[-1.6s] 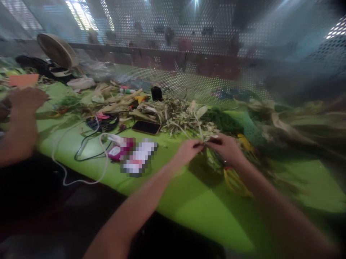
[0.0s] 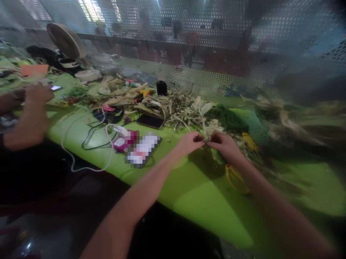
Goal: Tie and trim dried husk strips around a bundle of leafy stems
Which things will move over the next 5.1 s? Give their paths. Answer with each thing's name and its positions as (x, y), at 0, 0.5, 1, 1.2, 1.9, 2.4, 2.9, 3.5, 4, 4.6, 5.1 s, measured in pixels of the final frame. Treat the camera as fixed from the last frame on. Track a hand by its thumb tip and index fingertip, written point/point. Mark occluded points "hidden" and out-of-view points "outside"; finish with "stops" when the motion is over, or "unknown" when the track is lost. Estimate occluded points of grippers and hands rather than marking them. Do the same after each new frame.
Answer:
left hand: (205, 144)/(203, 143) (204, 143)/(203, 142) (203, 140)/(203, 138) (207, 141)/(205, 139) (204, 138)/(203, 139) (202, 136)/(199, 137) (202, 139)/(200, 140) (198, 129)/(193, 132) (202, 132)/(196, 135) (203, 135)/(198, 138) (205, 135)/(202, 137)
right hand: (207, 143)/(210, 142) (207, 144)/(209, 144) (208, 143)/(209, 141) (207, 143)/(208, 143) (207, 140)/(207, 146) (211, 136)/(212, 133) (205, 142)/(206, 143) (205, 143)/(206, 145) (205, 140)/(203, 140) (206, 140)/(205, 141) (205, 140)/(205, 142)

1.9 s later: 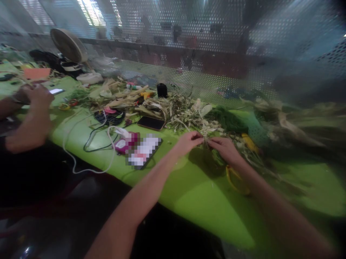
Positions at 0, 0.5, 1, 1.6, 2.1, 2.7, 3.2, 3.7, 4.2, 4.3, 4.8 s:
left hand: (205, 140)/(203, 140) (202, 137)/(200, 138) (203, 140)/(200, 141) (198, 131)/(193, 134) (203, 134)/(197, 137) (204, 136)/(199, 139) (206, 137)/(202, 138) (203, 133)/(199, 137) (207, 141)/(204, 141) (207, 142)/(204, 142) (203, 139)/(199, 140)
right hand: (208, 142)/(208, 147) (211, 137)/(212, 134) (205, 143)/(207, 145) (205, 144)/(206, 147) (206, 141)/(204, 141) (206, 141)/(206, 142) stops

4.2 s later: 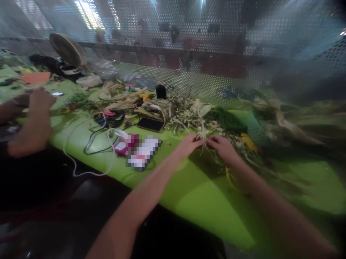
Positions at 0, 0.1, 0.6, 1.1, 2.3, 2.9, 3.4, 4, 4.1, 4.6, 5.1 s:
left hand: (206, 141)/(203, 142) (206, 142)/(203, 142) (202, 139)/(198, 140) (200, 137)/(197, 137) (200, 135)/(197, 135) (199, 134)/(196, 134) (205, 143)/(204, 142) (206, 142)/(204, 143) (206, 142)/(204, 143) (202, 135)/(205, 138) (206, 144)/(205, 141)
right hand: (205, 140)/(207, 143) (205, 140)/(207, 143) (206, 142)/(206, 144) (206, 141)/(207, 141) (209, 139)/(210, 137) (204, 145)/(205, 145) (208, 138)/(209, 138) (207, 139)/(209, 138) (207, 139)/(210, 139) (211, 136)/(215, 140) (212, 136)/(213, 140)

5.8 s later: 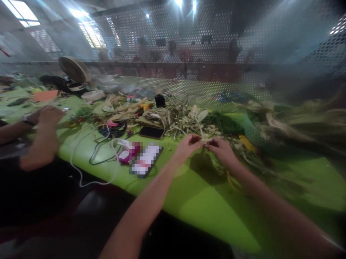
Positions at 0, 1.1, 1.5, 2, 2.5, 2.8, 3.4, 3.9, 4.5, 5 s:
left hand: (204, 143)/(201, 140) (201, 142)/(200, 143) (201, 144)/(198, 145) (201, 145)/(198, 145) (200, 142)/(198, 145) (200, 141)/(198, 145) (201, 143)/(199, 144) (198, 136)/(197, 141) (201, 140)/(200, 142) (200, 143)/(197, 145)

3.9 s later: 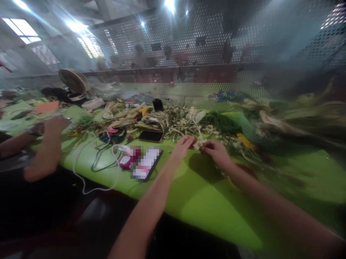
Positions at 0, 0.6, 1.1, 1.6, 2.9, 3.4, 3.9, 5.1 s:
small knotted bundle of dried husk strips: (198, 145) (200, 144) (199, 145) (199, 145) (198, 144) (178, 136) (174, 112) hidden
left hand: (195, 137)/(195, 142) (199, 141)/(198, 143) (198, 143)/(195, 146) (198, 142)/(196, 144) (199, 143)/(197, 144) (179, 131)/(178, 133) (177, 110)/(174, 108) (199, 124)/(195, 121)
right hand: (199, 148)/(203, 148) (200, 147)/(203, 146) (200, 149)/(203, 148) (201, 149)/(202, 148) (199, 148)/(200, 149) (196, 163)/(193, 162) (193, 170)/(190, 169) (194, 168)/(190, 166)

